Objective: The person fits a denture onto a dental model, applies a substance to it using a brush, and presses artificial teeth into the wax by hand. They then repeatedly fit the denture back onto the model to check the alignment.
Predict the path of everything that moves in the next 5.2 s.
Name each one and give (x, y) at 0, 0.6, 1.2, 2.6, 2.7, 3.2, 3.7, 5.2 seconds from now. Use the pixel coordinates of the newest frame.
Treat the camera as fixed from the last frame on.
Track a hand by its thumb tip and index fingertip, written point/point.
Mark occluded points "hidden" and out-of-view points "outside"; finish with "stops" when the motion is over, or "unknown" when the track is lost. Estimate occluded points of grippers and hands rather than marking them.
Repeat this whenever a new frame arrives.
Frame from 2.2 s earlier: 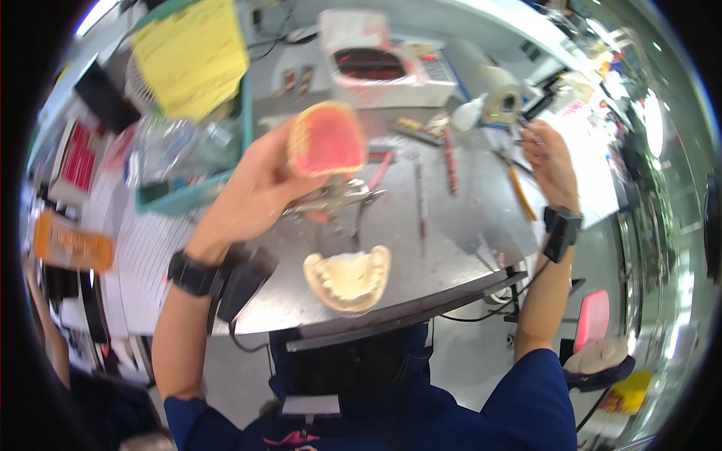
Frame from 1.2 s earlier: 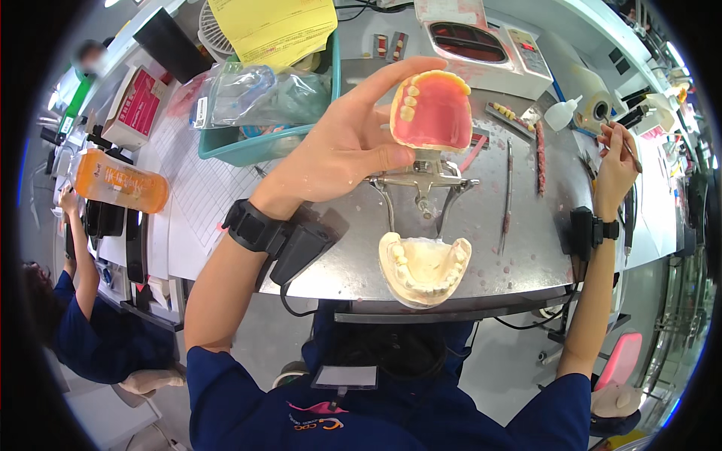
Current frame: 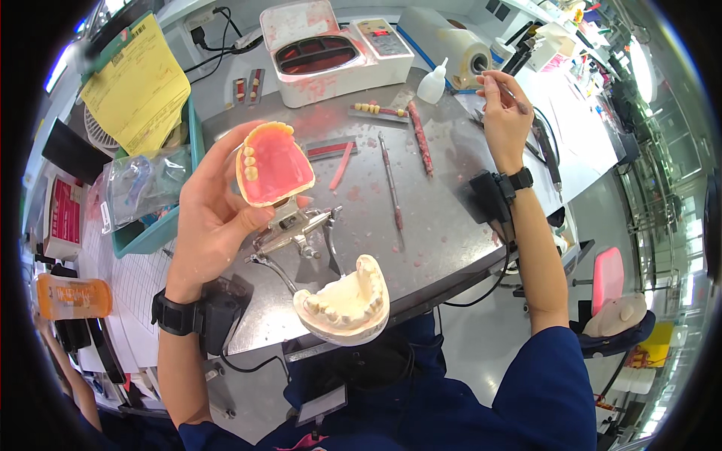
hinged dental models with pink wax denture: (274, 166) (284, 161) (278, 164) (282, 160) (273, 163) (280, 167) (226, 271) (280, 274)
metal wax knife: (508, 92) (536, 81) (377, 137) (408, 141) (452, 130) (405, 119) (394, 111) (484, 165)
left hand: (284, 211)/(263, 123) (281, 208)/(263, 127) (289, 208)/(264, 116) (283, 206)/(266, 123) (279, 213)/(261, 128) (286, 224)/(275, 123) (278, 292)/(197, 254) (309, 300)/(231, 252)
right hand: (490, 80)/(485, 77) (510, 74)/(507, 69) (411, 136)/(395, 134) (446, 145)/(429, 138) (490, 143)/(478, 135) (418, 119)/(419, 109) (413, 101)/(413, 97) (354, 138)/(328, 169)

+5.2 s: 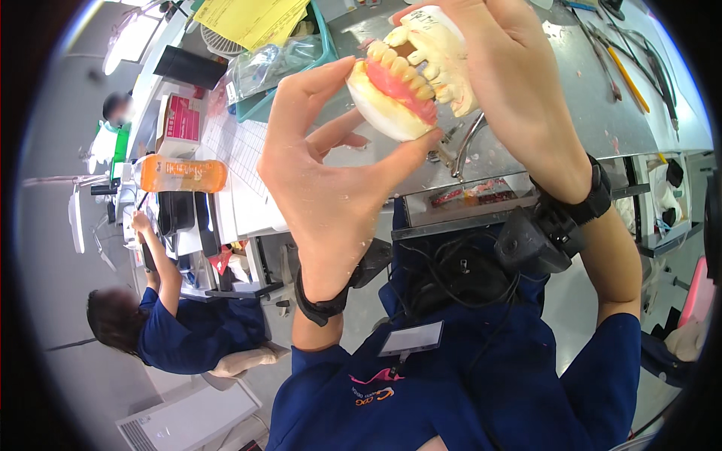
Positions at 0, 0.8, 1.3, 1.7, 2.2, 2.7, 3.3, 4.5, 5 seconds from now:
hinged dental models with pink wax denture: (397, 90) (366, 140) (361, 141) (363, 141) (365, 141) (365, 141) (368, 141) (339, 96) (362, 87)
left hand: (424, 134)/(352, 65) (415, 161)/(306, 108) (408, 159)/(297, 112) (414, 161)/(296, 112) (415, 161)/(302, 110) (418, 160)/(308, 109) (419, 161)/(321, 107) (378, 146)/(274, 83) (399, 138)/(310, 49)
right hand: outside/(439, 8) (403, 150)/(402, 131) (396, 164)/(394, 140) (396, 152)/(385, 133) (400, 152)/(386, 136) (400, 150)/(387, 137) (455, 113)/(449, 80) (383, 149)/(349, 44) (428, 130)/(415, 41)

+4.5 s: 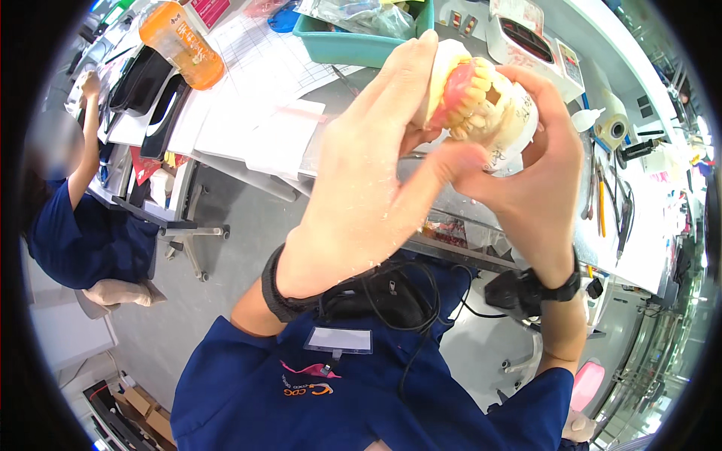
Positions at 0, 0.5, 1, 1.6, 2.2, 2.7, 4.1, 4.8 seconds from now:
hinged dental models with pink wax denture: (463, 96) (469, 101) (463, 154) (388, 94) (383, 131) (389, 135) (383, 136) (381, 138)
left hand: (463, 156)/(432, 39) (467, 159)/(474, 46) (438, 194)/(491, 110) (418, 141)/(367, 66) (369, 165)/(369, 131) (363, 157)/(370, 134) (391, 173)/(383, 140) (393, 167)/(387, 140)
right hand: (452, 158)/(495, 68) (480, 165)/(527, 105) (541, 147)/(537, 128) (523, 151)/(498, 90) (524, 170)/(493, 84) (535, 175)/(498, 84) (536, 173)/(497, 84) (539, 179)/(497, 83)

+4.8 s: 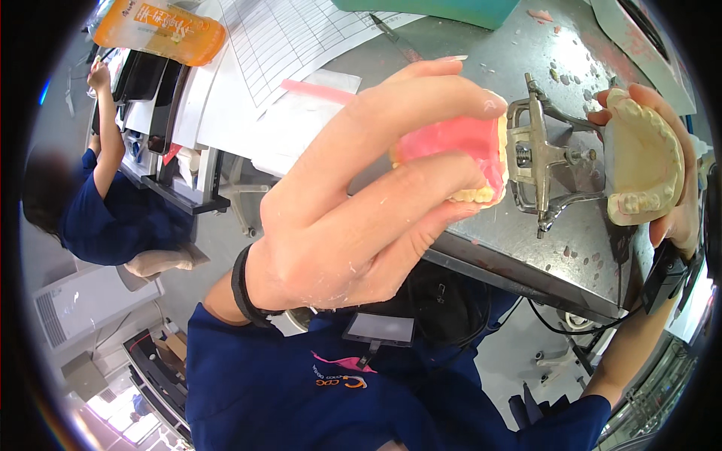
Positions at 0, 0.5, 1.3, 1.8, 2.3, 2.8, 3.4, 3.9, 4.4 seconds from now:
hinged dental models with pink wax denture: (460, 141) (463, 140) (454, 153) (610, 176) hidden (664, 278) (611, 271) (582, 76) (603, 84)
artificial molar tooth: (484, 195) (488, 201) (482, 198) (620, 242) hidden hidden hidden (559, 89) (575, 104)
left hand: (475, 212)/(474, 166) (467, 222)/(479, 171) (463, 201)/(486, 105) (611, 307)/outside unknown

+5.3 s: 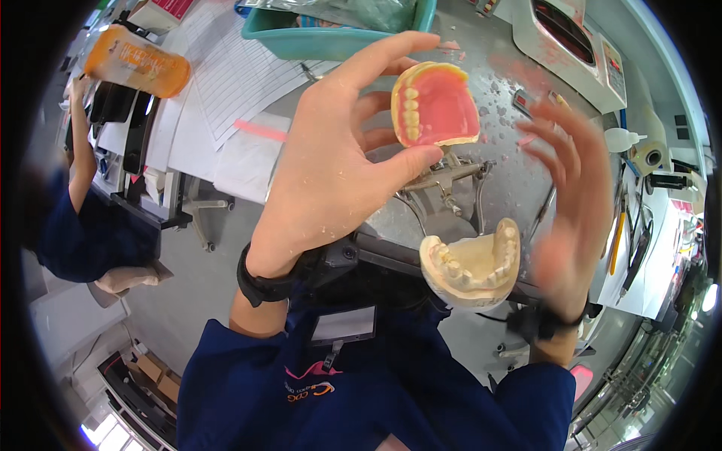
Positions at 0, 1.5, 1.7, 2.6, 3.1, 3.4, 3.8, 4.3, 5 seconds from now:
hinged dental models with pink wax denture: (435, 106) (408, 166) (408, 165) (409, 153) (406, 157) (393, 161) (437, 191) (493, 213) (525, 211)
artificial molar tooth: (413, 133) (425, 196) (425, 196) (422, 199) (422, 204) (423, 202) (472, 223) (495, 254) hidden
left hand: (450, 164)/(430, 42) (347, 204)/(388, 155) (337, 206)/(369, 148) (390, 228)/(410, 133) (399, 227)/(403, 114) (401, 231)/(393, 107) (446, 283)/(408, 100) (486, 271)/(446, 114) (507, 246)/(589, 180)

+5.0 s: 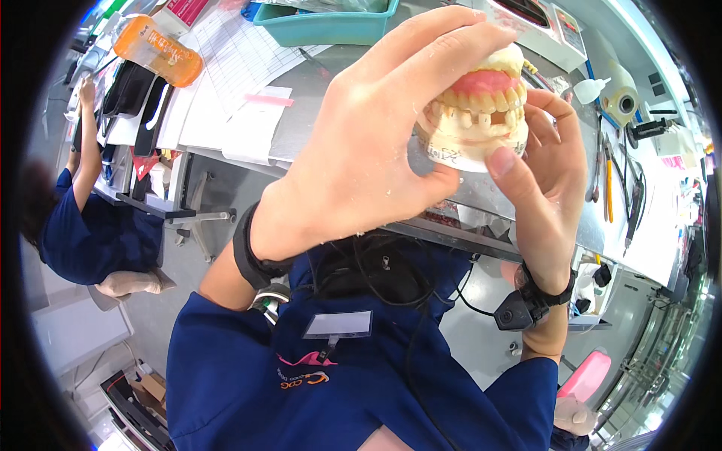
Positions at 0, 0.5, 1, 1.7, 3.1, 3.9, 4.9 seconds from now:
hinged dental models with pink wax denture: (479, 96) (465, 113) (470, 125) (410, 120) (408, 120) (409, 121) (451, 96)
artificial molar tooth: hidden hidden hidden (431, 138) (430, 146) (432, 153) (478, 126)
left hand: (475, 128)/(508, 43) (440, 177)/(492, 70) (437, 165)/(515, 90) (387, 149)/(402, 92) (402, 179)/(413, 99) (426, 187)/(427, 97) (459, 137)/(419, 54)
right hand: (491, 156)/(522, 87) (452, 186)/(520, 115) (455, 180)/(513, 110) (563, 152)/(512, 64) (555, 181)/(513, 68) (556, 182)/(515, 68) (535, 74)/(463, 44)

